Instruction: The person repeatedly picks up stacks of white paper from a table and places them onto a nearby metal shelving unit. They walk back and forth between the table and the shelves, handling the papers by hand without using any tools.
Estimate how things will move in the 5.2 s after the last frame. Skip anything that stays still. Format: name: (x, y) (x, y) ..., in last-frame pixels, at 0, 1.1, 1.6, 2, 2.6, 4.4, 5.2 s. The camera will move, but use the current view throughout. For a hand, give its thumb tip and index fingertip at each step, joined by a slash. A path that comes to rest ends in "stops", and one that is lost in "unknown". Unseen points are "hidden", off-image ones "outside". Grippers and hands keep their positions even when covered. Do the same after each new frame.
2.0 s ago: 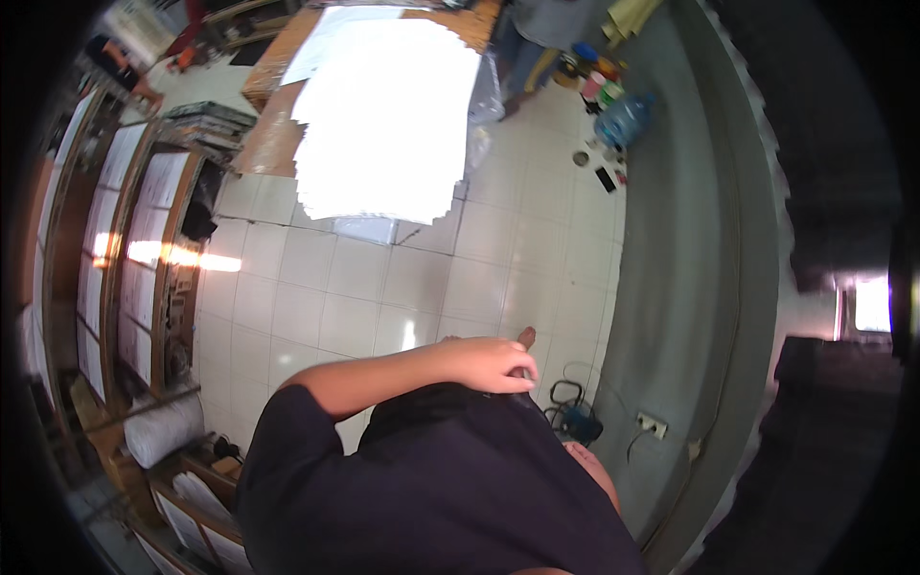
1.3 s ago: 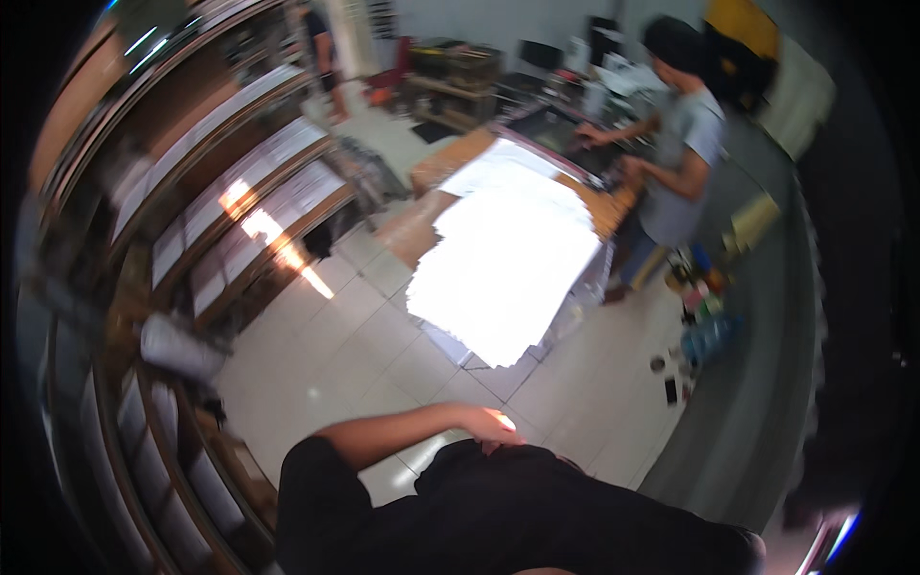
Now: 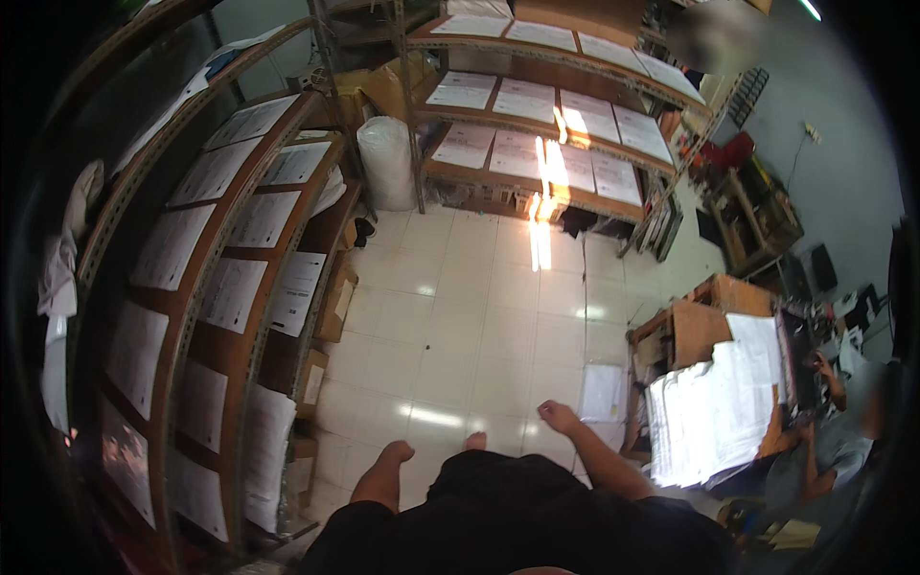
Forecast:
white printed bag sheet: hidden (796, 370) (796, 370) (749, 398) (711, 421) (421, 475) (516, 502)
left hand: (415, 452)/(408, 454) (670, 332)/(666, 337) (748, 353)/(745, 365) (752, 374)/(735, 386) (715, 383)/(704, 391) (541, 345)/(544, 347) (583, 343)/(578, 342)
right hand: (540, 413)/(544, 412) (587, 484)/(584, 491) (562, 493)/(547, 496) (567, 460)/(551, 463) (714, 417)/(706, 411) (386, 485)/(382, 487) (470, 553)/(467, 560)

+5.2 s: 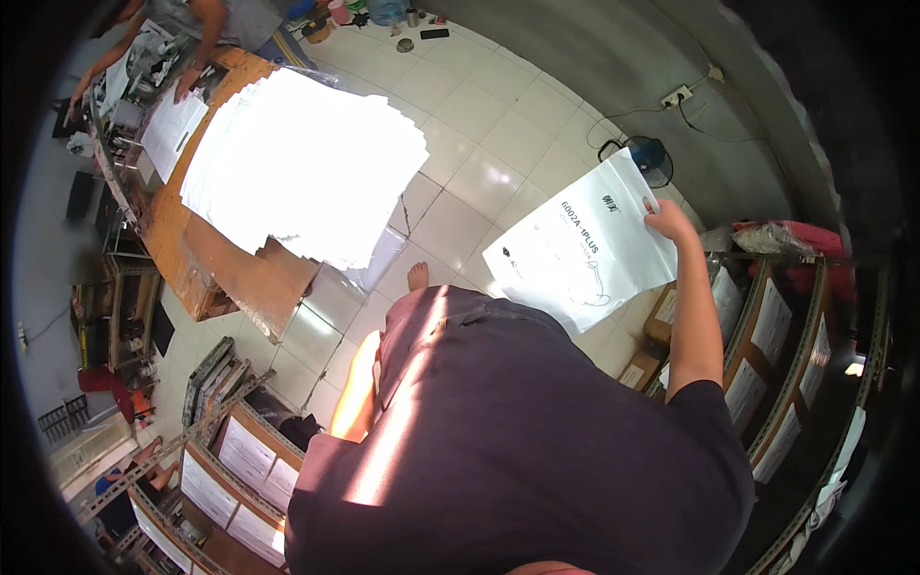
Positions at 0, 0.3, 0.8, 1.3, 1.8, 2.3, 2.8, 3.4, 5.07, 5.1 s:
white printed bag sheet: (582, 241) (559, 178) (576, 141) (596, 138) (591, 111) (538, 206) (537, 236) (548, 238) (558, 260) (566, 261)
left hand: (388, 337)/(390, 339) (366, 286)/(363, 289) (326, 268)/(324, 279) (295, 260)/(295, 286) (297, 261)/(298, 287) (299, 258)/(300, 282) (293, 250)/(301, 280) (293, 249)/(300, 279) (215, 190)/(220, 181) (216, 189)/(222, 180)
right hand: (648, 221)/(648, 212) (646, 186)/(646, 182) (645, 169)/(647, 162) (686, 150)/(687, 145) (691, 134)/(693, 130) (586, 231)/(591, 228) (574, 258)/(577, 252) (571, 252)/(574, 249) (580, 270)/(581, 268) (585, 273)/(586, 271)

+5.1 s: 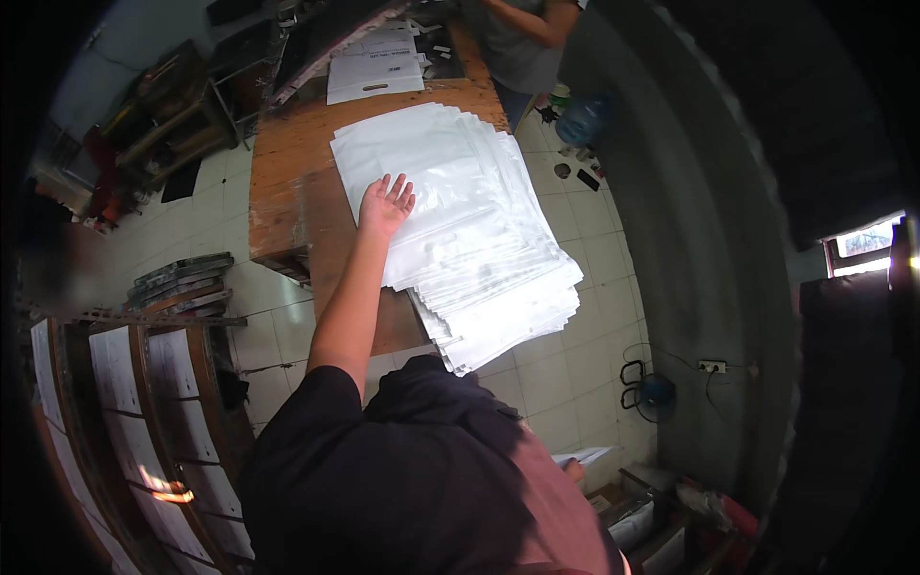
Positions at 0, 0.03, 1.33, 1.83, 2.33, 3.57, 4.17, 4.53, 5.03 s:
white printed bag sheet: (582, 457) (586, 462) (581, 447) (574, 469) (559, 523) (636, 547) (644, 539) (633, 547) (665, 550)
white printed bag sheet: (374, 66) (374, 66) (374, 153) (472, 198) (614, 316) (638, 454) (619, 445) (603, 442) (593, 453)
left hand: (380, 181)/(389, 177) (382, 182)/(392, 178) (392, 202)/(390, 200) (479, 263)/(461, 256) (641, 434)/(641, 420) (664, 485)/(662, 479) (667, 494)/(664, 489) (665, 499)/(662, 493) (656, 502)/(652, 498)
right hand: (572, 459)/(572, 457) (574, 462)/(574, 460) (593, 463)/(594, 460) (585, 486)/(585, 484) (563, 547)/(562, 544) (641, 563)/(638, 563) (653, 568)/(652, 570) outside (685, 561)/(687, 563)

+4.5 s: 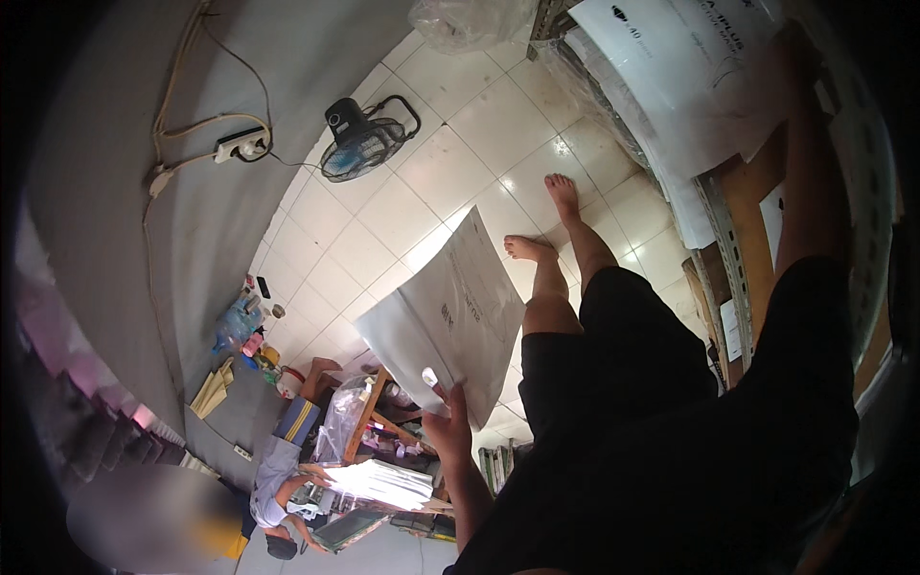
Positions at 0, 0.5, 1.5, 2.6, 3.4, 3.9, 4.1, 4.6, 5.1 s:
white printed bag sheet: (690, 79) (708, 59) (742, 97) stops
white printed bag sheet: (446, 316) (465, 312) (530, 264) (497, 559) (487, 536) (476, 531) (474, 526) (477, 539) (480, 534)
white printed bag sheet: hidden hidden hidden hidden hidden (370, 571) (370, 571) (370, 571) (385, 539)
left hand: (458, 389)/(452, 379) (477, 373)/(474, 365) (553, 339)/(577, 292) (525, 501)/(533, 501) (509, 489)/(510, 483) (508, 490)/(515, 489) (514, 489)/(521, 486) (517, 503)/(521, 503) (520, 498)/(525, 497)
right hand: (798, 33)/(804, 30) outside (574, 258)/(587, 244) (524, 500)/(523, 497) (412, 485)/(415, 481) (410, 493)/(412, 488) (417, 502)/(420, 498) (420, 524)/(423, 523) (403, 509)/(403, 514)

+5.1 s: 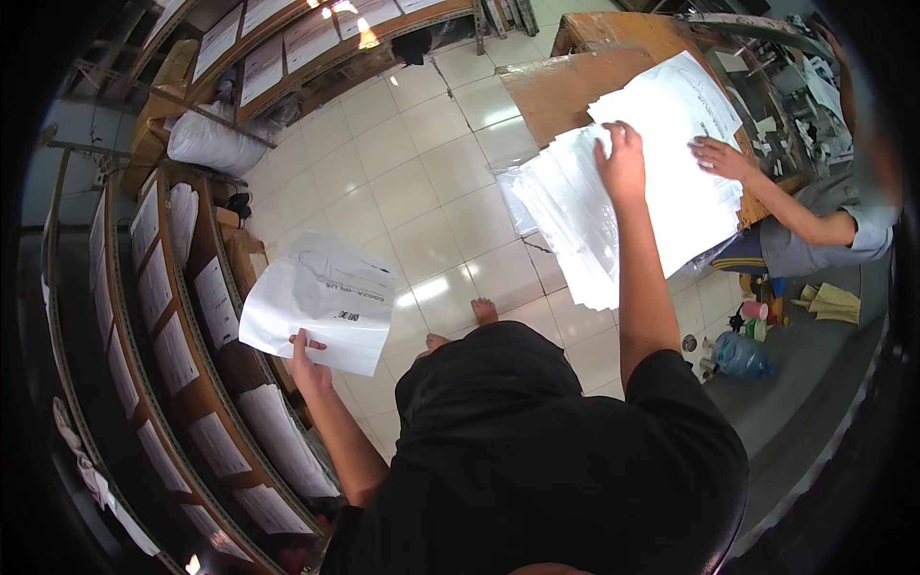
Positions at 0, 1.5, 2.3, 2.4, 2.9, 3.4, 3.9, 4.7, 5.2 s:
white printed bag sheet: (322, 302) (244, 447) (245, 432) (242, 432) (224, 433) (205, 434) stops
white printed bag sheet: (668, 112) (330, 223) (277, 291) (271, 290) (274, 293) (242, 332) (167, 373) (188, 222) (226, 161)
left hand: (302, 332)/(297, 335) (247, 458)/(249, 457) (237, 456)/(235, 461) (237, 456)/(235, 461) (232, 459)/(231, 463) (250, 396)/(251, 392) (228, 358)/(241, 348) (272, 232)/(268, 232) (304, 157)/(304, 162)
right hand: (602, 142)/(608, 127) (331, 187)/(344, 188) (217, 288)/(232, 289) (212, 295)/(226, 294) (215, 296)/(229, 297) (245, 321)/(255, 317) (242, 369)/(240, 354) (357, 236)/(360, 233) (527, 277)/(536, 284)

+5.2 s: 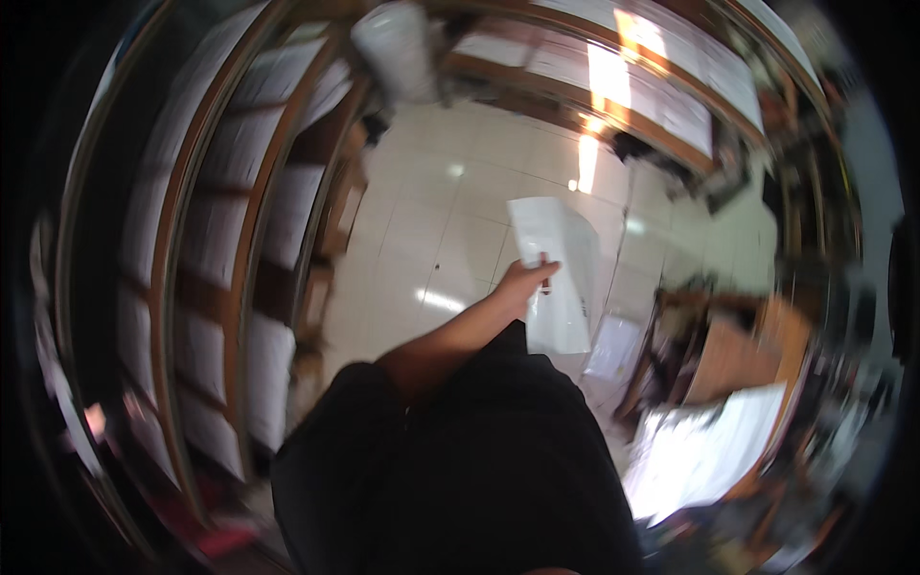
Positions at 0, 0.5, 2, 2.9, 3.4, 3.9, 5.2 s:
white printed bag sheet: (553, 273) (556, 191) (668, 234) (640, 259) (590, 253) (476, 235) (232, 281)
white printed bag sheet: hidden hidden (831, 434) (831, 434) (773, 380) (749, 347) (491, 225)
left hand: (557, 263)/(550, 263) (569, 185)/(561, 195) (675, 222)/(669, 217) (646, 246)/(637, 241) (595, 240)/(588, 238) (424, 248)/(417, 247) (189, 247)/(180, 252)
right hand: (589, 436)/(589, 440) (640, 322)/(636, 327) (713, 455)/(710, 450) (754, 410)/(753, 412) (725, 403)/(729, 400) (735, 350)/(737, 351) (509, 209)/(518, 220)

